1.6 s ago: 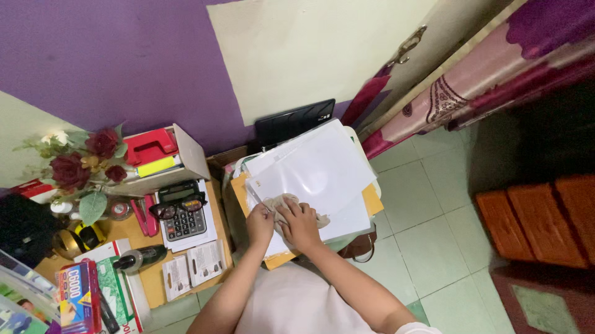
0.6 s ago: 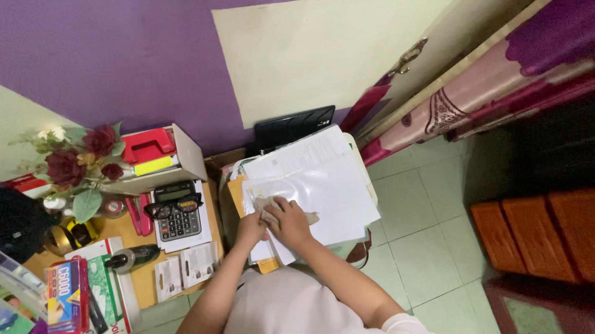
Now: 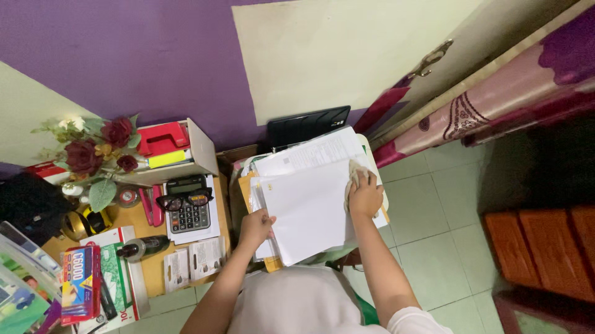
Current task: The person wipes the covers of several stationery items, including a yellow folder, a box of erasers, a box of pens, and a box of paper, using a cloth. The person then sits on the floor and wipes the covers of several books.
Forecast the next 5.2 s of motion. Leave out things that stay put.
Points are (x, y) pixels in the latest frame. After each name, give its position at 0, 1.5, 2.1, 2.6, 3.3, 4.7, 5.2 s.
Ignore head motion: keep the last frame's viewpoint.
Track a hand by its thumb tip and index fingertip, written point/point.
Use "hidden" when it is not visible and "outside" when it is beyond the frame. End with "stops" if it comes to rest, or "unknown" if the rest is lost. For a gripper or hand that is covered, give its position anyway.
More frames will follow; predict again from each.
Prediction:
beige cloth: (358, 178) (357, 252) (351, 266) (380, 266) (362, 216) (289, 192) (332, 168)
white laminated sheet: (310, 210) (290, 180) (309, 178) (302, 153) stops
laminated printed document with QR codes: (266, 249) (266, 249) (332, 232) (354, 239) (319, 194) (319, 193) (313, 196)
left hand: (275, 219)/(269, 225) (237, 189)/(235, 187) (262, 208)/(272, 207) (281, 264)/(310, 248) (275, 192)/(268, 180) (274, 210)/(263, 195) (271, 211)/(267, 200)
right hand: (354, 183)/(359, 171) (365, 231)/(368, 239) (359, 243)/(361, 239) (395, 246)/(391, 246) (391, 200)/(376, 198) (290, 208)/(280, 192) (328, 177)/(328, 161)

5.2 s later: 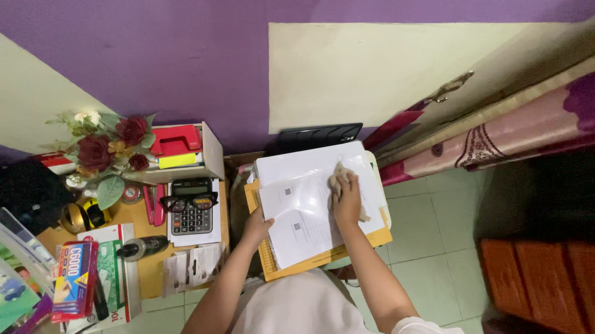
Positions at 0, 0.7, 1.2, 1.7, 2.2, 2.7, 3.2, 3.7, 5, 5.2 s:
beige cloth: (340, 184) (384, 201) (309, 221) (391, 227) (402, 222) (316, 210) (346, 199) (342, 191) (359, 182) (327, 215)
laminated printed document with QR codes: (318, 210) (322, 214) (328, 208) (344, 191) (326, 207) (328, 201) (322, 209) (321, 208) (322, 210) (329, 206)
left hand: (273, 219)/(270, 207) (276, 218)/(274, 208) (276, 216)/(275, 211) (283, 192)/(287, 185) (274, 230)/(293, 233) (273, 230)/(289, 231) (276, 233)/(289, 232) (284, 234)/(280, 201) (281, 229)/(282, 205) (282, 229)/(282, 204)
right hand: (336, 193)/(338, 176) (383, 206)/(385, 193) (314, 239)/(308, 223) (392, 230)/(403, 222) (402, 224)/(414, 219) (313, 228)/(312, 212) (340, 215)/(341, 199) (338, 206)/(338, 194) (351, 192)/(352, 184) (328, 230)/(327, 223)

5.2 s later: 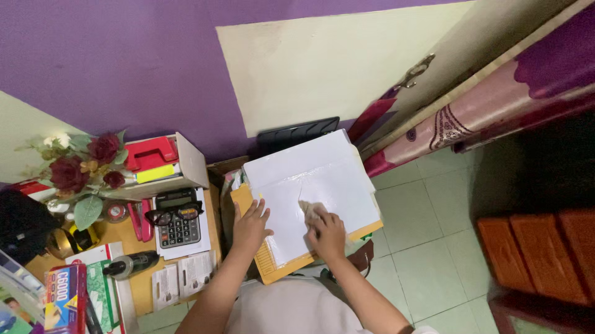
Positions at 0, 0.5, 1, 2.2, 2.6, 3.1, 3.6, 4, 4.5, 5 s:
beige cloth: (312, 214) (326, 262) (319, 234) (318, 264) (324, 276) outside (378, 313) (349, 279) (280, 212) (329, 172)
laminated printed document with QR codes: (313, 206) (314, 203) (308, 180) (297, 177) (301, 183) (301, 180) (307, 187) (269, 169) stops
yellow envelope folder: (293, 265) (293, 265) (293, 265) (316, 236) (319, 240) (412, 277) (377, 245) (310, 217) (312, 208) (306, 209)
left hand: (270, 234)/(267, 209) (274, 226)/(258, 197) (272, 210)/(258, 200) (256, 196)/(258, 189) (258, 204)/(255, 192) (261, 207)/(252, 194) (285, 223)/(269, 207) (267, 218)/(258, 204) (263, 231)/(254, 214) (262, 230)/(253, 213)
right hand: (314, 229)/(313, 222) (318, 236)/(319, 217) (314, 208)/(312, 193) (325, 234)/(324, 227) (332, 234)/(329, 227) (423, 305)/(425, 292) (395, 273)/(396, 262) (356, 243)/(351, 246) (276, 240)/(276, 222) (325, 181)/(330, 177)

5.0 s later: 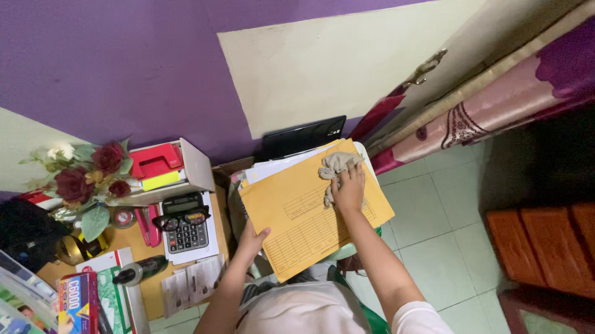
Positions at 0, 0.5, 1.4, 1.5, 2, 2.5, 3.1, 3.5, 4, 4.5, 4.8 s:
beige cloth: (337, 170) (299, 195) (358, 237) (359, 237) (315, 233) (187, 299) outside outside outside outside outside
yellow envelope folder: (313, 207) (315, 205) (310, 194) (311, 193) (317, 197) (309, 189) stops
red and blue C6000 box: (77, 302) (77, 302) (77, 302) (77, 302) (77, 302) (77, 302) (73, 293) (105, 270) (69, 295) (177, 265) (211, 294)
left hand: (269, 228)/(260, 211) (265, 218)/(258, 203) (280, 223)/(248, 201) (280, 223)/(249, 202) (281, 246)/(265, 218) (74, 304)/(64, 291) (94, 313)/(58, 299) (109, 302)/(87, 291) (65, 315)/(64, 303) (165, 324)/(170, 303) outside/(199, 299)
right hand: (333, 179)/(338, 175) (309, 211)/(315, 194) (358, 233)/(366, 224) (359, 232)/(363, 226) (320, 225)/(317, 217) (182, 271)/(196, 271) (91, 325)/(80, 298) (101, 323)/(103, 291) (115, 320)/(109, 302) outside outside

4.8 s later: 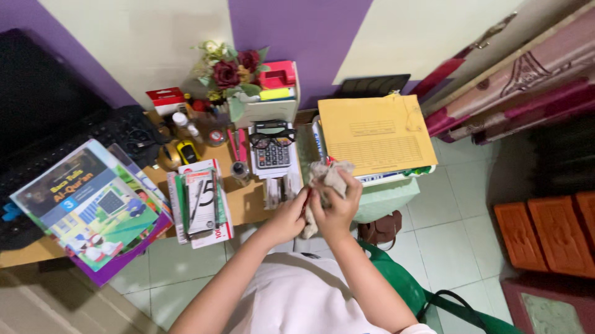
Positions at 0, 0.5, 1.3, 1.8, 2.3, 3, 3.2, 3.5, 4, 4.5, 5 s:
beige cloth: (326, 186) (369, 173) (386, 159) (365, 154) (341, 172) (362, 159) (368, 172) (392, 152) (384, 146) (397, 149) (334, 155)
red and blue C6000 box: (321, 181) (339, 180) (356, 179) (341, 171) (332, 154) (351, 141) (345, 137) (357, 140) (359, 131) (350, 134) (348, 130)
left hand: (303, 214)/(309, 185) (335, 189)/(328, 164) (356, 176)/(355, 171) (343, 160)/(347, 152) (325, 158)/(327, 145) (340, 137)/(340, 136) (336, 130)/(339, 132) (346, 132)/(344, 131) (355, 126)/(351, 121) (342, 146)/(344, 147) (240, 141)/(240, 133)
right hand: (315, 193)/(317, 184) (376, 167)/(379, 156) (384, 157)/(385, 152) (359, 153)/(365, 154) (336, 178)/(340, 176) (358, 161)/(366, 147) (369, 166)/(374, 144) (390, 147)/(383, 116) (385, 142)/(383, 112) (402, 147)/(406, 132) (346, 147)/(334, 141)

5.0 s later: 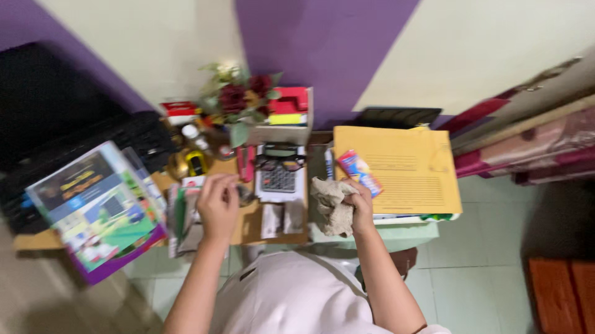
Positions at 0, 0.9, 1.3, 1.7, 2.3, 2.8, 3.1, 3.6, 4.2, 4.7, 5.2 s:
beige cloth: (334, 206) (253, 203) (305, 217) (328, 206) (370, 190) (347, 211) (344, 221) (340, 202) (343, 199) (350, 182) (326, 214)
black and white V5 pen box: (191, 223) (251, 214) (287, 232) (316, 200) (336, 207) (302, 203) (303, 203) (319, 184) (323, 182) (329, 187) (319, 172)
left hand: (235, 184)/(235, 176) (244, 223)/(245, 185) (285, 230)/(301, 204) (316, 195)/(326, 191) (335, 203)/(347, 196) (311, 215)/(315, 184) (313, 216)/(318, 183) (317, 184)/(312, 162) (323, 184)/(319, 165) (332, 203)/(334, 185) (319, 178)/(327, 181)
right hand: (348, 200)/(336, 191) (248, 217)/(251, 200) (305, 224)/(310, 215) (326, 218)/(331, 207) (365, 194)/(375, 187) (350, 212)/(359, 173) (344, 219)/(337, 182) (333, 212)/(344, 192) (349, 199)/(354, 187) (355, 178)/(360, 170) (334, 203)/(338, 193)

